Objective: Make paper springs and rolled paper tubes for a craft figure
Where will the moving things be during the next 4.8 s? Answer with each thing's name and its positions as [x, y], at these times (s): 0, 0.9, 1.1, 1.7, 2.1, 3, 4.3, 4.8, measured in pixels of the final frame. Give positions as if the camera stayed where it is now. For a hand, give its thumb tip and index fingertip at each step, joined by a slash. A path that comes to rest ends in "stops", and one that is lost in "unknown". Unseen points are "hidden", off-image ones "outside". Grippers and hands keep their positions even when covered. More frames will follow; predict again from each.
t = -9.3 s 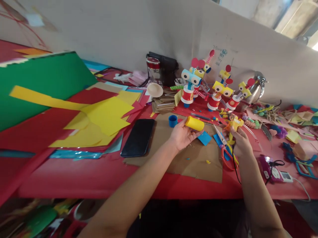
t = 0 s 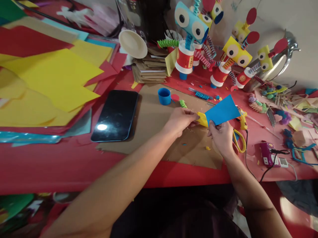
yellow paper tube: [203, 119] [201, 119] [201, 119] [202, 120] [204, 114] [213, 106] [207, 111] [209, 111]
blue paper strip: [223, 111] [220, 111] [218, 112] [220, 116] [234, 110] [210, 102] stops
left hand: [199, 118]/[199, 118] [201, 120]/[198, 120] [201, 119]/[198, 120] [198, 119]/[197, 120] [197, 111]/[195, 113] [204, 110]/[199, 109] [205, 116]/[204, 113] [195, 111]/[191, 107]
right hand: [209, 122]/[210, 129] [207, 121]/[208, 132] [206, 121]/[206, 132] [211, 123]/[211, 135] [220, 119]/[221, 127] [217, 112]/[214, 116] [211, 117]/[209, 121] [212, 116]/[211, 120]

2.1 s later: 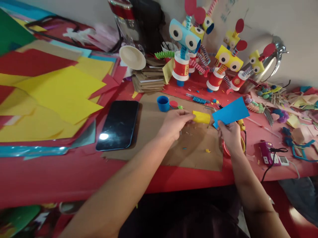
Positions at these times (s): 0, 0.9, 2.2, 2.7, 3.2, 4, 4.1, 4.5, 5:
yellow paper tube: [202, 118] [209, 110] [204, 115] [206, 115] [207, 116] [203, 112] [203, 113] [209, 117] [209, 117]
blue paper strip: [231, 112] [204, 107] stops
left hand: [194, 116]/[193, 117] [201, 114]/[196, 114] [202, 120]/[202, 117] [192, 116]/[189, 112] [200, 119]/[186, 113] [196, 114]/[182, 110] [197, 116]/[183, 111] [204, 121]/[188, 116] [203, 122]/[188, 116]
right hand: [217, 122]/[219, 129] [213, 116]/[211, 119] [208, 120]/[207, 124] [210, 119]/[208, 123] [210, 119]/[209, 123] [233, 109]/[227, 125] [223, 113]/[221, 117] [208, 119]/[217, 112] [207, 122]/[217, 112]

